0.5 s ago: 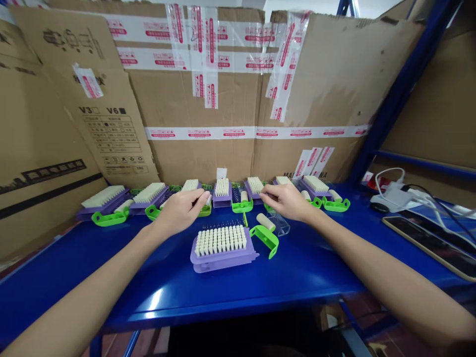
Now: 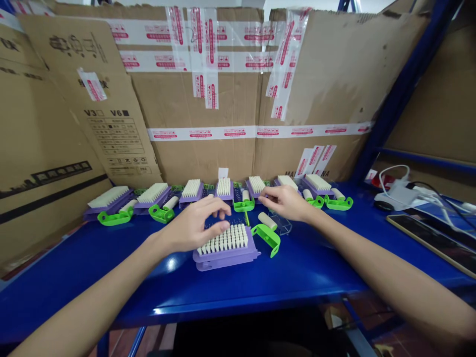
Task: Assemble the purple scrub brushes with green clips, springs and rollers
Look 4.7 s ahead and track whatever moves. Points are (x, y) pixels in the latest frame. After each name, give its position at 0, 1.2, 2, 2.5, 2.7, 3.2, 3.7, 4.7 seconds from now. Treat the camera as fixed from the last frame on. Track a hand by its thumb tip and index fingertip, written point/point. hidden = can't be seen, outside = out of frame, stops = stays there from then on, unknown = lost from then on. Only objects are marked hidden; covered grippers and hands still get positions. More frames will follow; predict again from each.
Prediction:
purple scrub brush: (225, 247) (228, 244) (217, 193) (222, 204) (223, 204) (226, 204) (237, 200) (210, 200)
left hand: (230, 222)/(229, 217) (231, 261)/(240, 223) (221, 197)/(211, 175) (226, 199)/(226, 189) (230, 204)/(230, 193) (227, 205)/(225, 188) (230, 208)/(222, 187) (200, 179)/(204, 182)
right hand: (260, 199)/(264, 204) (259, 200)/(264, 207) (258, 197)/(258, 202) (243, 213)/(242, 210) (238, 214)/(238, 198) (236, 223)/(235, 191) (255, 194)/(236, 194) (249, 229)/(251, 228)

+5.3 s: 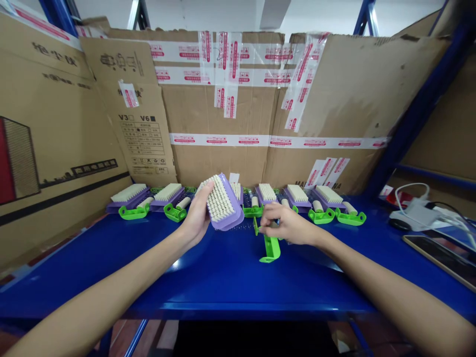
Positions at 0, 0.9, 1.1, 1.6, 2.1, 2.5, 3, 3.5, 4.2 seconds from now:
purple scrub brush: (222, 202) (226, 202) (230, 200) (240, 201) (240, 198) (239, 200) (239, 199) (243, 204) (245, 201)
green U-shaped clip: (271, 248) (259, 230) (268, 220) (275, 204) (272, 200) (272, 199) (268, 199) (273, 203) (278, 204)
left hand: (214, 180)/(221, 186) (219, 182)/(223, 187) (223, 182)/(224, 186) (237, 205)/(224, 187) (234, 201)/(222, 188) (234, 198)/(223, 189) (229, 189)/(229, 188) (233, 191)/(235, 192) (246, 216)/(238, 195)
right hand: (259, 229)/(265, 233) (259, 206)/(262, 213) (265, 195)/(265, 204) (277, 189)/(266, 191) (274, 194)/(267, 180) (273, 195)/(271, 185) (261, 214)/(261, 181) (254, 225)/(263, 183) (258, 220)/(266, 189)

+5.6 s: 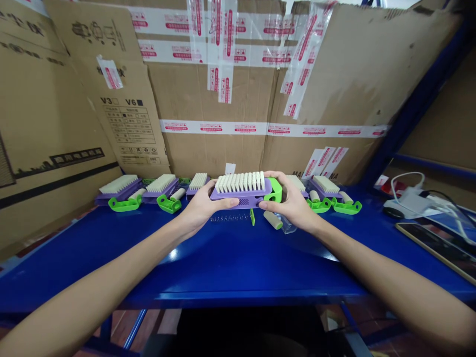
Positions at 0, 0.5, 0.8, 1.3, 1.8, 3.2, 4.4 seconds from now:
green U-shaped clip: (274, 190) (273, 191) (275, 191) (274, 193) (270, 198) (264, 203) (264, 202)
left hand: (239, 200)/(233, 181) (238, 199)/(230, 179) (242, 199)/(230, 179) (243, 202)/(229, 180) (242, 203)/(230, 182) (240, 201)/(227, 179) (237, 197)/(224, 177)

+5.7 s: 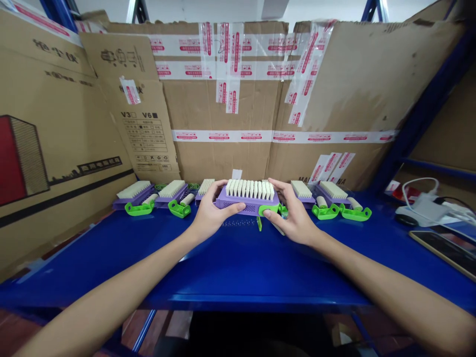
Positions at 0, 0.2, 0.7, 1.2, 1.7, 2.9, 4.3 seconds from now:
purple scrub brush: (248, 196) (249, 196) (247, 196) (247, 195) (246, 191) (248, 214) (255, 220)
green U-shaped clip: (270, 209) (270, 210) (269, 210) (268, 208) (258, 212) hidden hidden
left hand: (246, 204)/(233, 184) (246, 204)/(232, 185) (245, 203)/(231, 182) (244, 202)/(230, 181) (235, 186)/(235, 186) (258, 224)/(241, 194) (259, 249)/(249, 208)
right hand: (264, 213)/(268, 177) (264, 214)/(268, 181) (262, 214)/(266, 186) (263, 213)/(268, 180) (256, 219)/(266, 179) (257, 224)/(260, 187) (259, 239)/(258, 201)

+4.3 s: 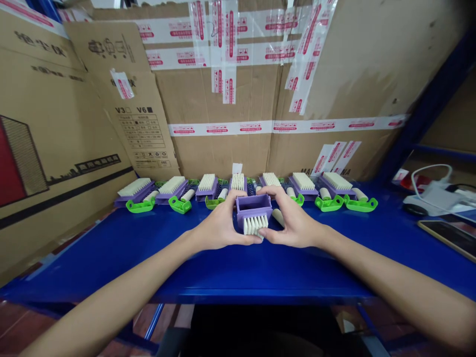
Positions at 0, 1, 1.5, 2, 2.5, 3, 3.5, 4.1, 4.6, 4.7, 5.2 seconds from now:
purple scrub brush: (254, 214) (253, 222) (253, 209) (250, 213) (248, 199) (244, 193) (229, 197) (239, 198) (237, 187) (235, 186) (229, 183)
left hand: (259, 243)/(249, 202) (254, 248)/(254, 208) (256, 225)/(247, 194) (253, 217)/(252, 190) (254, 216)/(250, 183) (242, 205)/(243, 176) (240, 206)/(228, 178) (241, 208)/(234, 181) (246, 204)/(233, 178) (244, 201)/(231, 178) (239, 194)/(227, 180)
right hand: (259, 233)/(257, 194) (263, 229)/(255, 211) (265, 205)/(264, 199) (261, 203)/(258, 199) (263, 191)/(266, 196) (261, 192)/(267, 196) (261, 203)/(260, 193) (254, 230)/(252, 210) (259, 228)/(248, 206) (261, 227)/(249, 202) (264, 225)/(254, 211)

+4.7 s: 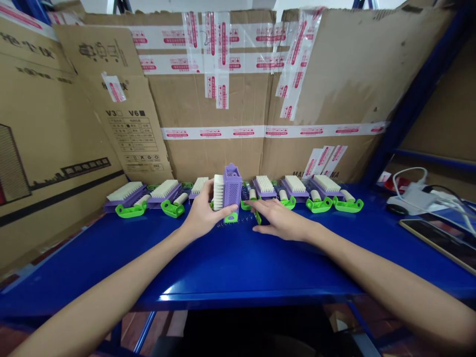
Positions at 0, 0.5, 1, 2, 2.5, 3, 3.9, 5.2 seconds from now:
purple scrub brush: (228, 189) (222, 186) (220, 185) (235, 197) (236, 198) (236, 200) (238, 202) (241, 206)
green U-shaped clip: (231, 216) (228, 212) (228, 210) (231, 224) (230, 225) (229, 226) (231, 227) hidden
metal spring with green end plate: (241, 221) (237, 226) (239, 222) (272, 175) (280, 167) (275, 175) (272, 181) (265, 191)
left hand: (237, 204)/(224, 181) (232, 197)/(220, 183) (230, 194)/(219, 182) (241, 213)/(234, 189) (240, 215)/(234, 191) (240, 214)/(234, 190) (242, 219)/(236, 191) (246, 226)/(240, 192)
right hand: (254, 229)/(242, 205) (257, 227)/(247, 214) (256, 228)/(253, 215) (287, 170)/(291, 165) (302, 162)/(301, 169) (298, 165)/(295, 170) (287, 176)/(287, 167) (266, 207)/(269, 180)

